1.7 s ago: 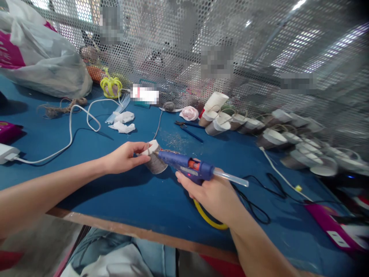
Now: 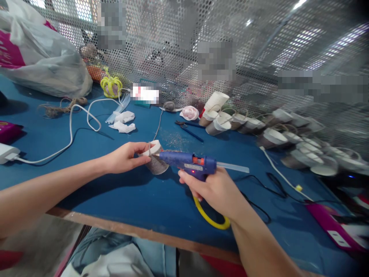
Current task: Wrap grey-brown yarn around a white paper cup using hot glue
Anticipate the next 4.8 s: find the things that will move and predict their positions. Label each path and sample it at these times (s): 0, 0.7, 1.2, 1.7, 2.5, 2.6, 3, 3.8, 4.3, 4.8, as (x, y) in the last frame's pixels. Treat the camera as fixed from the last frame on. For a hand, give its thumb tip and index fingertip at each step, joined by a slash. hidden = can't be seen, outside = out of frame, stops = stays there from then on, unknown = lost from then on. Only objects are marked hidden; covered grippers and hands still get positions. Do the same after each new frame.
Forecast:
yarn-wrapped white paper cup: (156, 159) (157, 158) (158, 158) (160, 159) (159, 161) (160, 161) (160, 162) (164, 168) (166, 171) (166, 170)
blue hot glue gun: (191, 164) (196, 156) (196, 156) (203, 144) (196, 147) stops
grey-brown yarn strand: (159, 127) (159, 127) (159, 127) (159, 127) (159, 127) (162, 133) (179, 140) (179, 144) (177, 139) (174, 139)
left hand: (151, 158)/(150, 161) (151, 158)/(149, 162) (151, 159)/(145, 162) (152, 160)/(143, 161) (149, 167)/(152, 170) (150, 168)/(154, 170) (153, 161)/(151, 162) (155, 163)/(151, 165) (155, 167)/(148, 169) (155, 168)/(150, 170)
right hand: (180, 171)/(189, 186) (185, 162)/(194, 181) (184, 164)/(191, 179) (192, 153)/(195, 154) (172, 133)/(173, 148) (158, 137)/(156, 151) (180, 132)/(178, 138) (183, 138)/(181, 145) (174, 142)/(174, 150) (170, 144)/(171, 154)

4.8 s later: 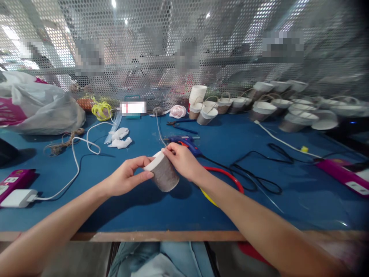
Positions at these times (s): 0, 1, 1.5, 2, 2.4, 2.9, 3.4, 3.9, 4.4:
yarn-wrapped white paper cup: (163, 172) (161, 169) (160, 171) (161, 172) (162, 172) (166, 171) (166, 174) (160, 165) (160, 166)
blue hot glue gun: (188, 143) (188, 143) (188, 143) (188, 143) (188, 143) (188, 143) (188, 143) (181, 143) (183, 141)
grey-brown yarn strand: (163, 142) (162, 140) (162, 141) (163, 142) (163, 142) (160, 138) (160, 132) (152, 134) (152, 134)
left hand: (152, 173)/(149, 175) (158, 174)/(156, 172) (156, 173)/(154, 173) (155, 171)/(155, 173) (155, 170)/(155, 172) (156, 172)/(156, 177) (157, 178)/(158, 183) (152, 165)/(151, 170) (152, 167)/(152, 173)
right hand: (162, 148)/(166, 156) (163, 147)/(166, 154) (163, 147)/(165, 153) (164, 148)/(165, 154) (164, 148)/(165, 153) (159, 143)/(160, 147) (159, 106)/(154, 110) (184, 138)/(189, 142) (189, 147)/(189, 143)

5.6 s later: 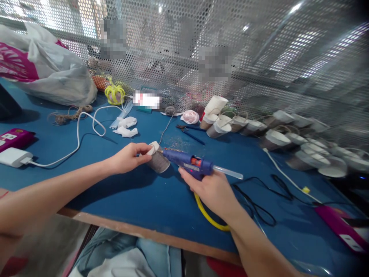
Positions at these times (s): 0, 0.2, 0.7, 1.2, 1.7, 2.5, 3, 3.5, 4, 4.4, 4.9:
left hand: (153, 157)/(156, 158) (152, 157)/(160, 153) (152, 158)/(161, 150) (152, 158)/(160, 150) stops
right hand: (184, 171)/(181, 170) (183, 169)/(178, 170) (183, 169)/(178, 170) (183, 169)/(177, 172) (186, 171)/(179, 172) (186, 168)/(182, 169) (185, 164)/(191, 178) (185, 166)/(184, 170) (182, 170)/(177, 173) (181, 171)/(177, 174) (182, 162)/(184, 168)

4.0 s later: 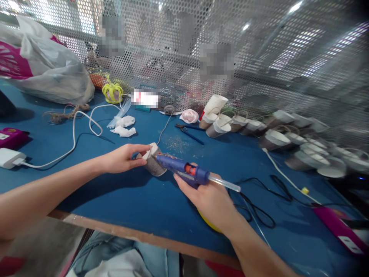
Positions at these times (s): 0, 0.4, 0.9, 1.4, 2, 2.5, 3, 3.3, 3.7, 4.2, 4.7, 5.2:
yarn-wrapped white paper cup: (154, 161) (153, 161) (156, 161) (156, 161) (155, 161) (156, 161) (159, 169) (161, 171) (160, 172) (159, 167) stops
blue hot glue gun: (185, 169) (184, 169) (190, 158) (191, 162) (188, 164) (191, 151) (191, 145) (196, 156) stops
grey-brown yarn strand: (164, 129) (164, 129) (164, 129) (164, 129) (164, 129) (164, 129) (164, 129) (164, 129) (161, 135) (168, 143) (168, 140) (168, 137)
left hand: (148, 160)/(156, 150) (148, 161)/(156, 150) (147, 161)/(156, 150) (147, 161)/(156, 148) (147, 162)/(156, 149) (147, 162)/(156, 150) (150, 171)/(164, 160) (151, 174)/(168, 164) (150, 175)/(164, 170) (150, 166)/(163, 149) stops
right hand: (180, 172)/(175, 175) (180, 173)/(175, 176) (181, 163)/(182, 170) (183, 168)/(181, 168) (181, 170)/(178, 174) (182, 158)/(188, 167) (192, 146)/(194, 157) (184, 143)/(186, 147) (157, 154)/(159, 163) (174, 144)/(172, 150) (169, 143)/(169, 150) (163, 142)/(165, 150)

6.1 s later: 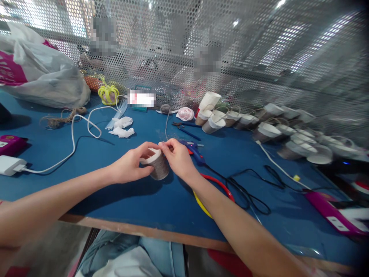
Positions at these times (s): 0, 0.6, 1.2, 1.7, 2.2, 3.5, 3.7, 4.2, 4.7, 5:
yarn-wrapped white paper cup: (158, 165) (155, 165) (157, 169) (155, 170) (155, 171) (158, 163) (158, 163) (155, 157) stops
blue hot glue gun: (194, 151) (194, 151) (194, 151) (194, 151) (194, 151) (188, 147) (192, 140) (194, 157) (186, 163) (185, 163)
grey-brown yarn strand: (166, 135) (165, 136) (164, 138) (162, 138) (162, 138) (154, 129) stops
left hand: (152, 169)/(161, 149) (154, 166)/(156, 149) (153, 169)/(155, 165) (157, 164)/(154, 167) (155, 164)/(151, 168) (154, 160)/(152, 164) (153, 159)/(151, 163) (151, 154)/(150, 159) stops
right hand: (159, 142)/(163, 150) (160, 144)/(163, 152) (163, 150)/(165, 156) (161, 152)/(164, 158) (160, 152)/(163, 157) (193, 156)/(193, 155) (196, 149)/(198, 141) (182, 165)/(189, 177) (179, 167)/(176, 170) (179, 168)/(175, 172)

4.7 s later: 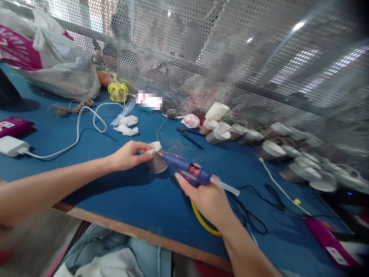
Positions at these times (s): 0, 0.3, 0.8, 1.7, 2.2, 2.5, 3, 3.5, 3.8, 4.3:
blue hot glue gun: (188, 168) (187, 169) (190, 167) (190, 168) (193, 165) (192, 165) (191, 167) (194, 164) stops
right hand: (180, 172)/(177, 175) (180, 172)/(176, 176) (183, 170)/(178, 173) (182, 170)/(179, 173) (181, 171)/(184, 186) (181, 172)/(185, 186) (179, 173)/(178, 180) (182, 168)/(185, 183) stops

